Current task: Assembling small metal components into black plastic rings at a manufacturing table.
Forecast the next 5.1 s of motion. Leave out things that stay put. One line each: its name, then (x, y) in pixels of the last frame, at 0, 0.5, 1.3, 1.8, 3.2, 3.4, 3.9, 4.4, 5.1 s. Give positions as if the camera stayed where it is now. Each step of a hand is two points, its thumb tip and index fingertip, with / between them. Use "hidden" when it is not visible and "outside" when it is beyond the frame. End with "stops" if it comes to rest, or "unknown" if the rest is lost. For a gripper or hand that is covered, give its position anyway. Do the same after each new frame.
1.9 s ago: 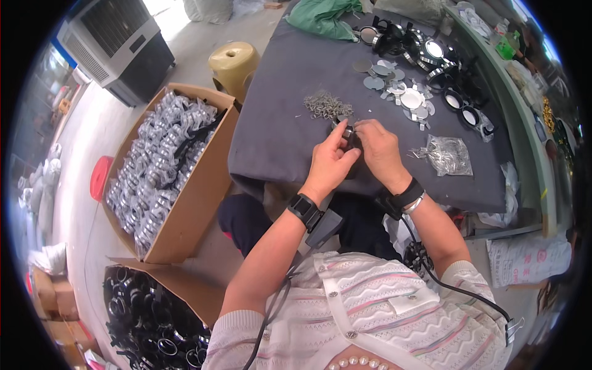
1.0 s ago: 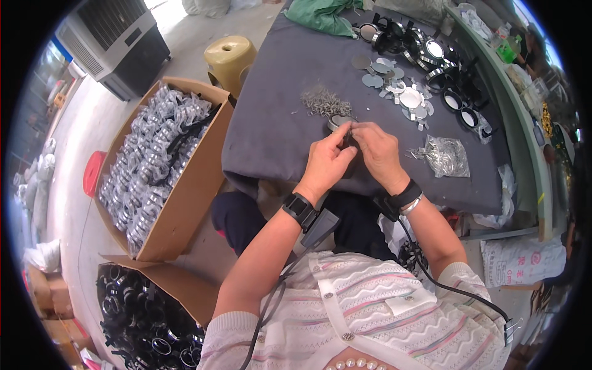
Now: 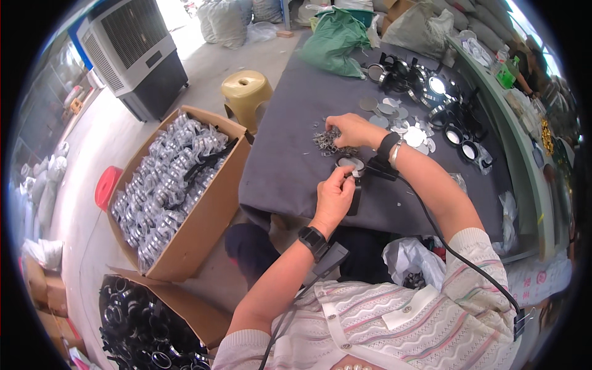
tangled clump of small metal springs: (329, 142) (337, 112) (326, 130) stops
small black hand tool: hidden hidden hidden hidden hidden hidden (385, 180) (369, 178) hidden
right hand: (337, 143)/(329, 129) (338, 105)/(335, 92) (356, 143)/(356, 139) (379, 159)/(383, 160) (412, 194)/(412, 192) (409, 197)/(410, 196) (377, 182)/(378, 178) (358, 175)/(359, 175) (358, 174)/(361, 175)

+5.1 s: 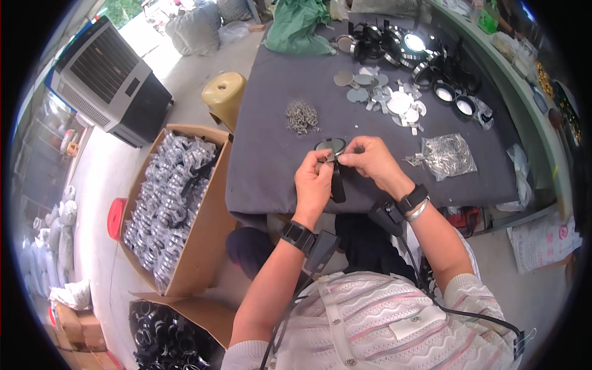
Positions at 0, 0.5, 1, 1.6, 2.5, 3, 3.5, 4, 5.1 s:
black plastic ring with handle: (331, 150) (332, 149) (331, 158) (321, 160) (318, 158) (362, 75) hidden hidden hidden
round metal lid with tab: (330, 145) (331, 144) (330, 154) hidden hidden (364, 75) hidden hidden hidden
small black hand tool: hidden hidden hidden hidden (328, 148) (334, 143) (340, 137) (330, 167) hidden
left hand: (330, 161)/(332, 154) (325, 160)/(322, 149) (317, 163)/(316, 163) (317, 163)/(316, 165) (318, 163)/(309, 161) (321, 169)/(312, 153) (299, 169)/(302, 161) (164, 318)/(161, 315) (201, 225)/(210, 223)
right hand: (341, 157)/(345, 157) (354, 165)/(353, 163) (368, 174)/(368, 163) (332, 168)/(331, 158) (323, 154)/(326, 148) (382, 67)/(379, 66) (335, 141)/(336, 140) (327, 166)/(325, 163) (274, 254)/(257, 242)

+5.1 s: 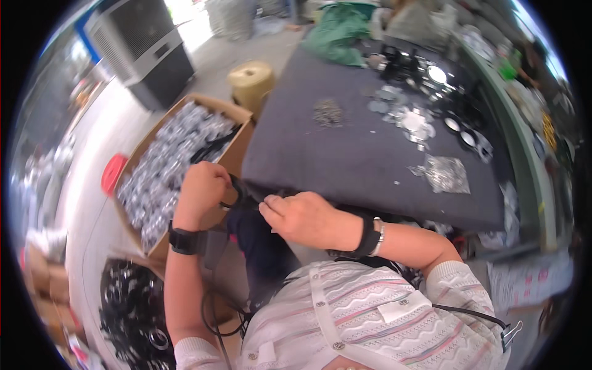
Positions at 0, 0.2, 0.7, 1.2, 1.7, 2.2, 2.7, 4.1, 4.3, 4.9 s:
black plastic ring with handle: (237, 192) (300, 174) (356, 148) stops
round metal lid with tab: hidden hidden hidden hidden (416, 138) (370, 138) (353, 139) (355, 143) stops
tangled clump of small metal springs: (327, 114) (327, 114) (327, 114) (327, 114) (327, 114) (327, 114) (327, 114) (327, 114) (331, 112) (359, 97)
left hand: (219, 182)/(227, 182) (289, 164)/(290, 167) (354, 162)/(340, 137) (355, 162)/(352, 145) (362, 163)/(355, 142) (360, 167)/(353, 141) (360, 168)/(356, 145) (352, 155)/(353, 150) stops
right hand: (285, 221)/(274, 205) (329, 199)/(330, 193) (358, 171)/(359, 173) (412, 136)/(417, 136) (413, 148)/(418, 143) (380, 150)/(381, 147) (363, 160)/(365, 154) (357, 119)/(357, 114) (335, 113)/(334, 100) (359, 97)/(357, 86)

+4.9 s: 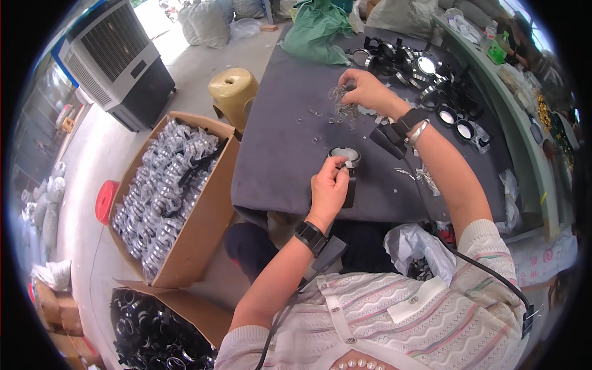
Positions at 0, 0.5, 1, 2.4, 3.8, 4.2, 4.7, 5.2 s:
tangled clump of small metal springs: (344, 103) (341, 133) stops
small black hand tool: hidden hidden hidden hidden hidden hidden (376, 164) (363, 166)
left hand: (343, 169)/(346, 162) (341, 165)/(343, 160) (350, 166)/(349, 157) (356, 168)/(358, 160) (343, 168)/(345, 162) stops
right hand: (344, 101)/(341, 89) (317, 130)/(311, 122) (322, 138)/(319, 132) (390, 169)/(392, 169) (385, 163)/(387, 160) (399, 167)/(400, 167) (371, 168)/(371, 163) (357, 168)/(354, 163)

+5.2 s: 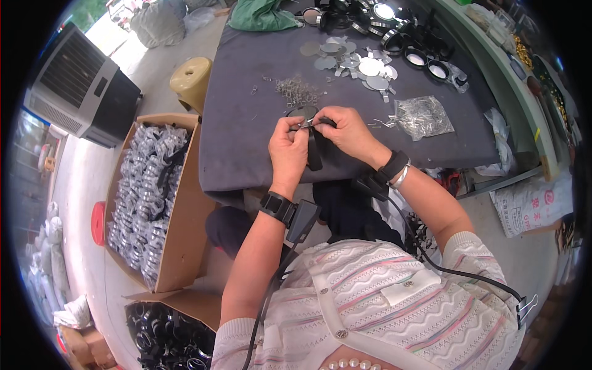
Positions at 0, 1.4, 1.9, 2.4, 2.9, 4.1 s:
black plastic ring with handle: (304, 117) (312, 123) (309, 127) (300, 123) (307, 124) outside
round metal lid with tab: (303, 114) (312, 118) (306, 122) hidden hidden outside
small black hand tool: (327, 122) hidden (319, 126) (307, 119) (310, 116) hidden
left hand: (304, 127)/(304, 122) (302, 130)/(298, 127) (301, 133)/(300, 135) (304, 135)/(293, 129) (308, 135)/(295, 131) (297, 144)/(294, 131)
right hand: (320, 126)/(316, 121) (342, 135)/(336, 125) (315, 136)/(313, 127) (306, 129)/(303, 119) (310, 127)/(307, 120) outside

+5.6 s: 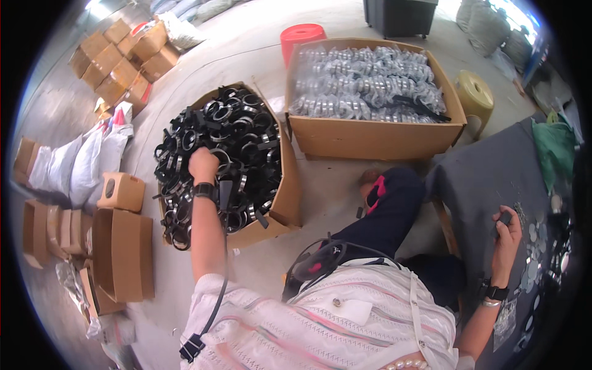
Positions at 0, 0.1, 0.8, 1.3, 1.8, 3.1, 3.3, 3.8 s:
black plastic ring with handle: (217, 160) (220, 140) (490, 205) (504, 233) (502, 235) (499, 231) stops
round metal lid with tab: hidden hidden hidden (527, 282) (520, 288) (509, 273) stops
small black hand tool: (504, 218) (504, 220) (485, 257) hidden hidden hidden hidden hidden
left hand: (210, 156)/(208, 156) (214, 133)/(210, 133) (496, 203)/(498, 185) (491, 250)/(505, 233) (491, 249)/(502, 232) (485, 241)/(497, 225) (483, 238)/(496, 223) (480, 241)/(492, 224)
right hand: (501, 216)/(501, 208) (503, 217)/(502, 210) (477, 251)/(480, 249) (509, 275)/(510, 276) (517, 295)/(518, 297) (506, 283)/(507, 284) (517, 287)/(526, 287) unknown

